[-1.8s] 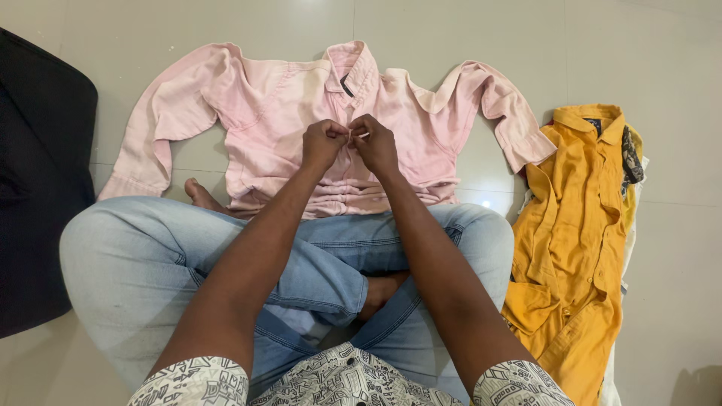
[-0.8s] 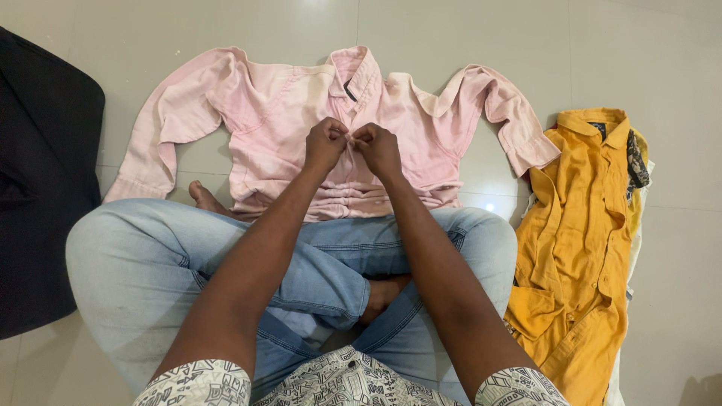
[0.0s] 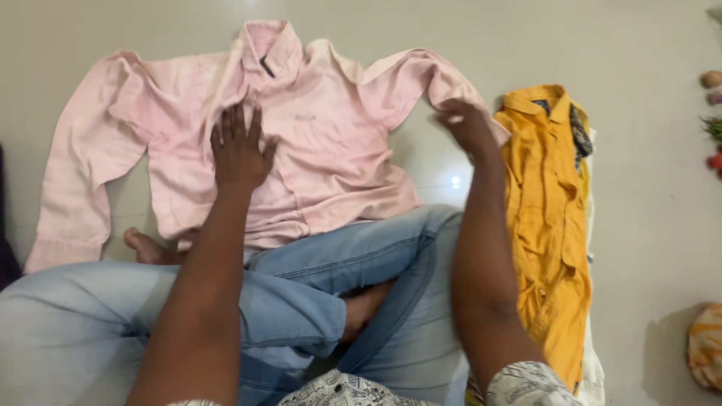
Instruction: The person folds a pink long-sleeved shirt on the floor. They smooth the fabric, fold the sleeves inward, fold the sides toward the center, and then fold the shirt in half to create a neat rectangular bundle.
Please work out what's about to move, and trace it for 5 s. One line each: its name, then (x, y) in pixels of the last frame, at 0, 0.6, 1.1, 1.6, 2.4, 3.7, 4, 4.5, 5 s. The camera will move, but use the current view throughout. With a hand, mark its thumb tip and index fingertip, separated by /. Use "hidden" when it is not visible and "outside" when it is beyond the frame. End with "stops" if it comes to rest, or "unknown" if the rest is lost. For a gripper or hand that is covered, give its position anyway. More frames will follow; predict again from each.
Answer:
pink long-sleeved shirt: (282, 152) (203, 134) (222, 109) (269, 125) (151, 194) (265, 131) (266, 122) (258, 137) (248, 130)
left hand: (276, 139)/(257, 106) (180, 58)/(125, 23) (178, 86)/(119, 70) (163, 211)/(145, 150) outside (202, 160)/(163, 113) (202, 206)/(173, 150) (132, 133)/(122, 123) (126, 116)/(73, 59)
right hand: (438, 124)/(444, 112) (318, 214)/(321, 166) (369, 105)/(367, 80) (348, 194)/(341, 176) (282, 318)/(280, 295) (424, 111)/(437, 99) (368, 152)/(373, 134) (356, 154)/(364, 137) (366, 127)/(378, 112)

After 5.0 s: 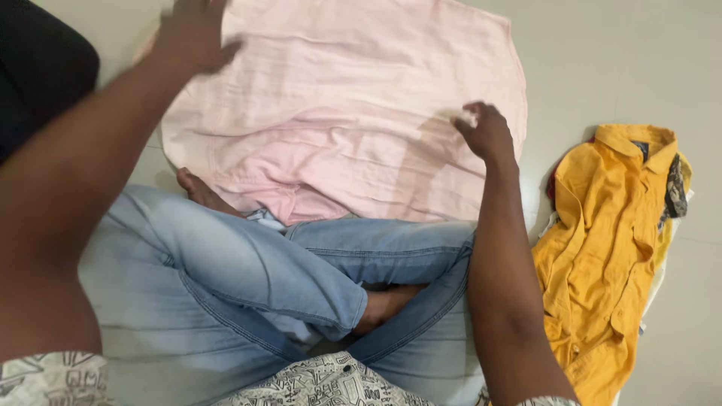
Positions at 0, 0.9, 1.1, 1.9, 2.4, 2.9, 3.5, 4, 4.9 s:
pink long-sleeved shirt: (355, 96) (355, 96) (387, 90) (390, 83) (373, 98) (373, 61) (373, 63) (385, 73) (380, 94)
left hand: (241, 49)/outside (317, 169)/(324, 158) (323, 199)/(339, 187) (270, 150)/(278, 159) (267, 124)/(255, 106) (256, 92)/outside (333, 152)/(311, 136) (274, 116)/(265, 108) (254, 156)/(255, 118)
right hand: (452, 122)/(466, 110) (426, 139)/(432, 138) (431, 193)/(433, 177) (477, 138)/(479, 132) (462, 138)/(473, 133) (483, 67)/(512, 38) (434, 167)/(439, 151) (479, 154)/(488, 151) (458, 172)/(469, 130)

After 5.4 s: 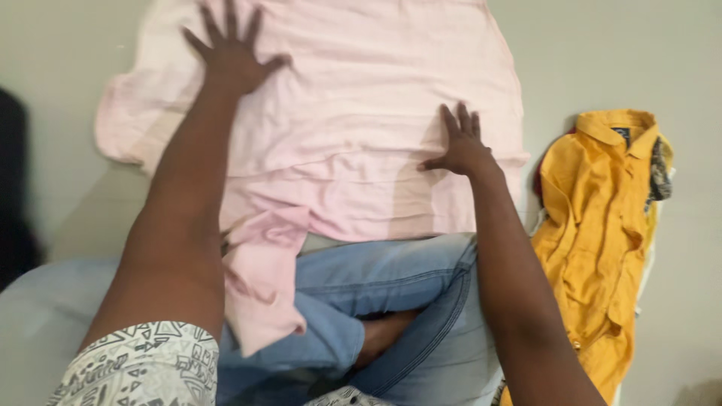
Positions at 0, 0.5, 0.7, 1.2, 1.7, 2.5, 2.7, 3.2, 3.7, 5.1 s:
pink long-sleeved shirt: (344, 107) (349, 119) (334, 113) (341, 109) (349, 103) (338, 111) (338, 113) (338, 106) (338, 101) (337, 93)
left hand: (291, 58)/(257, 6) (261, 86)/(234, 49) (222, 147)/(157, 129) (239, 176)/(229, 177) (235, 185)/(217, 170) (223, 169)/(174, 144) (233, 171)/(223, 167) (233, 190)/(233, 184) (205, 173)/(210, 170) (193, 144)/(195, 135)
right hand: (421, 171)/(443, 105) (465, 117)/(488, 99) (490, 158)/(511, 161) (496, 176)/(497, 175) (499, 193)/(515, 194) (376, 221)/(385, 207) (367, 229)/(369, 199) (463, 191)/(462, 188) (472, 196)/(467, 188) (461, 152)/(477, 127)

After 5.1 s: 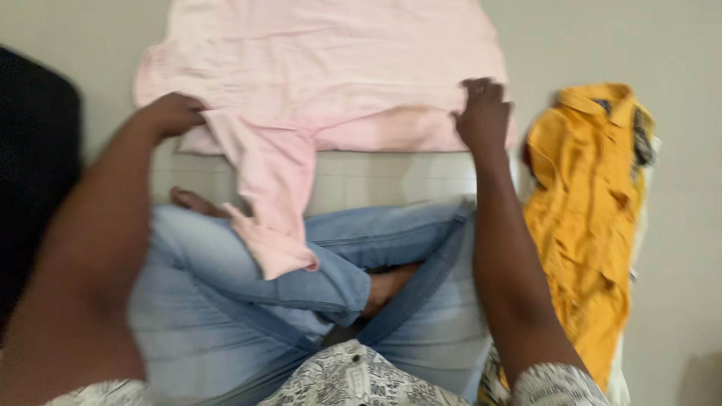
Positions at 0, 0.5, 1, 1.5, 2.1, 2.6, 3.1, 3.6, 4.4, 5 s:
pink long-sleeved shirt: (338, 68) (325, 77) (334, 71) (327, 71) (336, 74) (330, 69) (338, 71) (340, 71) (323, 83) (335, 91)
left hand: (209, 121)/(211, 114) (197, 121)/(207, 116) (191, 112)/(190, 118) (191, 127)/(179, 117) (177, 148)/(165, 142) (233, 133)/(201, 104) (248, 134)/(205, 96) (181, 119)/(162, 115) (195, 157)/(182, 133) (246, 44)/(229, 27)
right hand: (454, 115)/(468, 89) (301, 145)/(302, 137) (489, 110)/(493, 106) (480, 115)/(488, 117) (489, 129)/(494, 108) (351, 106)/(358, 76) (459, 120)/(471, 91) (457, 121)/(468, 115) (389, 150)/(403, 149) (379, 141)/(392, 144)

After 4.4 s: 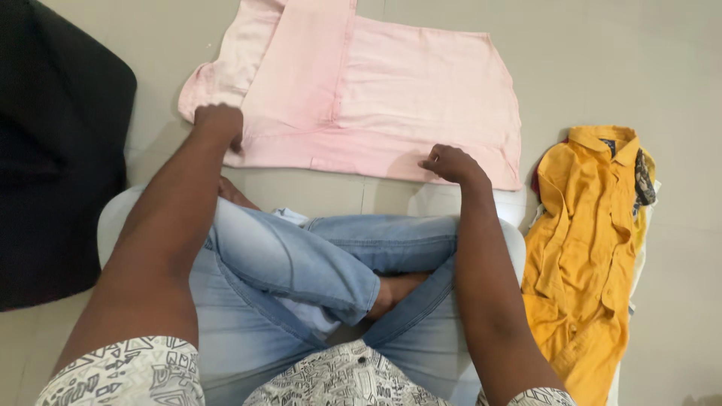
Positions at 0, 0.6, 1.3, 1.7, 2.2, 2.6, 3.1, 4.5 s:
left hand: (238, 155)/(229, 131) (300, 57)/(287, 40) unknown
right hand: (421, 168)/(434, 169) (413, 158)/(424, 163) (410, 153)/(425, 162) (444, 105)/(432, 111) (468, 111)/(461, 118) (479, 105)/(481, 92) (490, 143)/(495, 130) (511, 148)/(515, 130)

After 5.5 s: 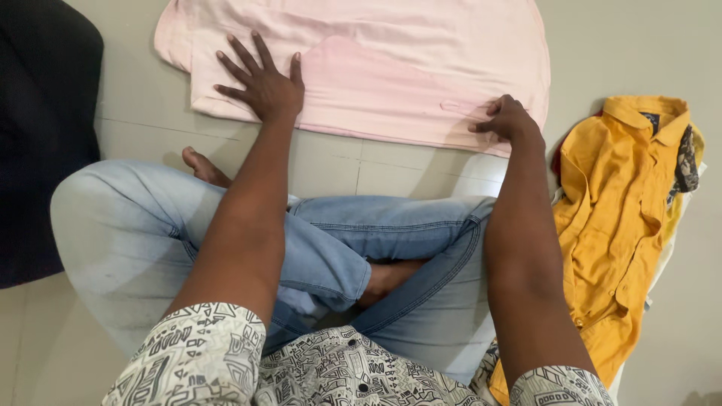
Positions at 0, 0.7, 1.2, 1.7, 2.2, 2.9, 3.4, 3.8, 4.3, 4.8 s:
pink long-sleeved shirt: (361, 62) (363, 79) (363, 79) (363, 79) (363, 79) (363, 79) (369, 67) (354, 87) (377, 120) (364, 112)
left hand: (296, 56)/(252, 33) (351, 100)/(322, 64) (345, 117)/(308, 66) (356, 106)/(319, 58) (369, 109)/(340, 59) outside outside outside (216, 41)/(219, 35) (238, 48)/(227, 26)
right hand: (472, 130)/(494, 114) (446, 142)/(468, 132) (453, 158)/(471, 144) (486, 110)/(503, 97) (477, 109)/(503, 81) (537, 30)/(538, 26) outside (536, 77)/(544, 72) (514, 139)/(514, 131) (519, 134)/(519, 129)

